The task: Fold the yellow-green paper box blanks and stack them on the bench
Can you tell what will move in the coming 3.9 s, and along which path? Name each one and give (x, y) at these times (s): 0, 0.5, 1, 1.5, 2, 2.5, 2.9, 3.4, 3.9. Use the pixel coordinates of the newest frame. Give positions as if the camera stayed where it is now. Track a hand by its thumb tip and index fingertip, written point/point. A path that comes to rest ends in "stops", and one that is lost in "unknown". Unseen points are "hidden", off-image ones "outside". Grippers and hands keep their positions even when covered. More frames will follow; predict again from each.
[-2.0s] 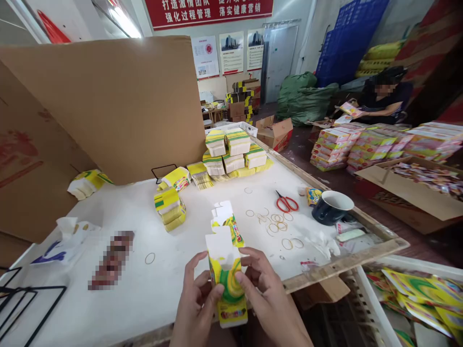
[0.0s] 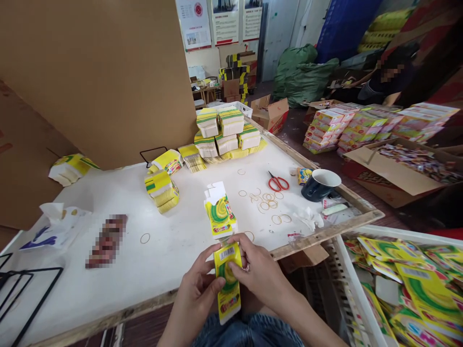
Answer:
yellow-green paper box: (228, 281) (238, 283) hidden hidden hidden hidden hidden hidden hidden
yellow-green paper box: (219, 211) (219, 211) (220, 210) (220, 213) (230, 241) (220, 245) (224, 253) (226, 251) (229, 256)
left hand: (226, 275)/(222, 245) (232, 273)/(228, 246) (223, 238)/(224, 223) (215, 224)/(223, 223) (209, 247)/(207, 222) (216, 250)/(233, 238) (212, 257)/(227, 246) (221, 251)/(228, 245) (224, 258)/(207, 233)
right hand: (236, 265)/(228, 246) (240, 250)/(234, 246) (369, 253)/(371, 246) (245, 233)/(242, 247) (243, 239)/(242, 233) (226, 254)/(218, 244) (228, 254)/(221, 243) (230, 256)/(226, 265) (236, 255)/(235, 234)

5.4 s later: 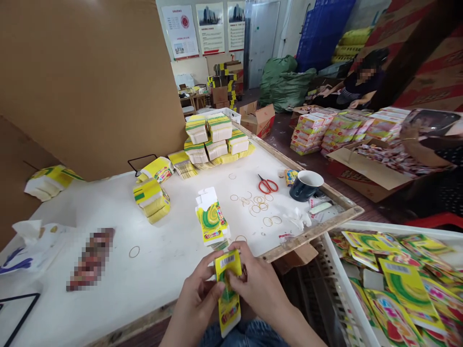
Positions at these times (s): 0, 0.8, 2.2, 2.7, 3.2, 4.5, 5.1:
yellow-green paper box: (211, 217) (213, 215) (229, 231) (226, 268) (224, 264) (236, 284) (233, 279)
left hand: (225, 280)/(225, 251) (213, 238)/(216, 230) (220, 264)/(229, 264) (213, 265)/(225, 253) (219, 257)/(224, 250) (227, 273)/(227, 248) (230, 273)/(230, 246)
right hand: (236, 273)/(229, 252) (320, 253)/(315, 247) (242, 238)/(232, 249) (234, 259)/(235, 258) (231, 263)/(230, 263) (248, 252)/(237, 242) (237, 267)/(234, 247)

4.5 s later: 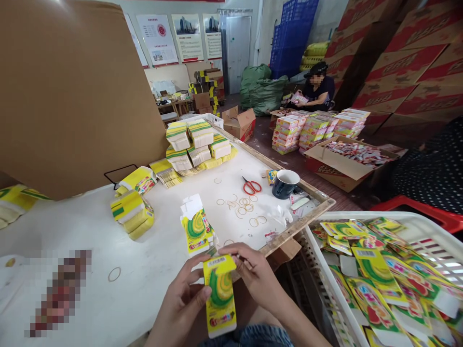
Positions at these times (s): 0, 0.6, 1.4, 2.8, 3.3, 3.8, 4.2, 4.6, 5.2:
yellow-green paper box: (195, 226) (195, 226) (195, 225) (200, 277) (201, 273) (191, 294) (190, 299) (201, 280) (211, 298)
left hand: (212, 284)/(212, 256) (216, 283)/(215, 254) (203, 252)/(202, 231) (190, 288)/(203, 258) (196, 268)/(204, 252) (189, 279)/(206, 282) (197, 280)/(206, 265) (203, 269)/(205, 254) (206, 291)/(201, 251)
right hand: (232, 258)/(222, 249) (225, 275)/(221, 254) (341, 241)/(339, 235) (214, 264)/(212, 268) (211, 271)/(213, 264) (210, 284)/(204, 273) (215, 286)/(200, 272) (211, 276)/(208, 279) (219, 276)/(211, 261)

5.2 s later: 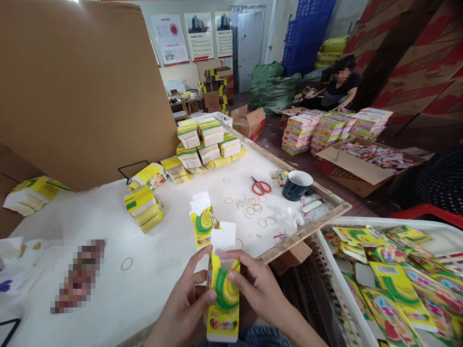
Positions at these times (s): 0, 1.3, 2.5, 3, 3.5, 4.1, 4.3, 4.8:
yellow-green paper box: (224, 292) (228, 298) (238, 291) (408, 299) stops
yellow-green paper box: (204, 220) (204, 220) (204, 220) (203, 222) (206, 235) (207, 275) (209, 270) (208, 276)
left hand: (216, 286)/(211, 246) (219, 289)/(214, 253) (234, 282)/(230, 259) (206, 245)/(207, 237) (203, 257)/(212, 251) (203, 273)/(214, 260) (209, 264)/(214, 252) (209, 279)/(199, 247)
right hand: (229, 272)/(221, 257) (236, 260)/(227, 244) (236, 263)/(233, 264) (304, 265)/(301, 268) (232, 241)/(225, 253) (223, 268)/(226, 266) (221, 271)/(223, 272) (226, 279)/(224, 250)

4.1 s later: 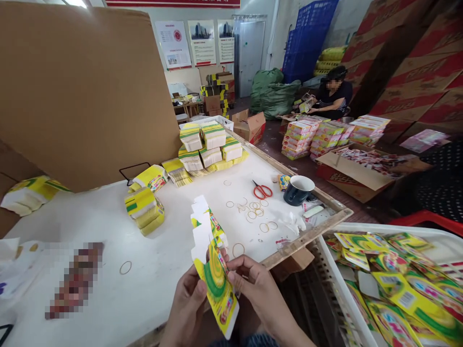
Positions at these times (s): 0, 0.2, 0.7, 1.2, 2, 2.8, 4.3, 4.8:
yellow-green paper box: (216, 282) (217, 278) (219, 283) (225, 308) (226, 301) hidden hidden hidden
yellow-green paper box: (207, 216) (207, 216) (207, 216) (207, 216) (207, 216) (207, 228) (212, 251) (204, 272)
left hand: (207, 280)/(217, 266) (213, 270)/(217, 257) (213, 285)/(201, 252) (220, 309)/(212, 263) (224, 294)/(222, 264) (212, 247)/(213, 239) (201, 286)/(192, 265) (201, 272)/(209, 260)
right hand: (228, 275)/(229, 273) (225, 278)/(227, 279) (230, 286)/(228, 256) (234, 280)/(227, 266) (233, 285)/(227, 263) (326, 263)/(323, 260) (228, 252)/(228, 246) (216, 274)/(216, 277)

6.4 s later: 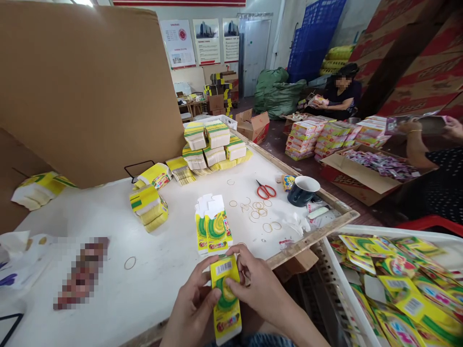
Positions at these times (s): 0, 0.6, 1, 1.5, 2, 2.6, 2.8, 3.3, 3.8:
yellow-green paper box: (226, 298) (238, 298) hidden hidden hidden hidden hidden hidden hidden
yellow-green paper box: (217, 226) (217, 226) (219, 227) (223, 229) (213, 254) (215, 251) (223, 255) (234, 287) (232, 286)
left hand: (222, 287)/(221, 258) (233, 285)/(230, 259) (216, 251)/(218, 239) (212, 254)/(208, 232) (202, 264)/(216, 248) (215, 257)/(218, 250) (218, 261)/(212, 243) (225, 286)/(219, 262) (225, 278)/(225, 256)
right hand: (232, 280)/(227, 258) (239, 265)/(231, 262) (327, 257)/(322, 255) (234, 237)/(234, 234) (232, 259)/(229, 254) (229, 264)/(229, 262) (236, 254)/(236, 248) (237, 264)/(233, 272) (234, 275)/(226, 253)

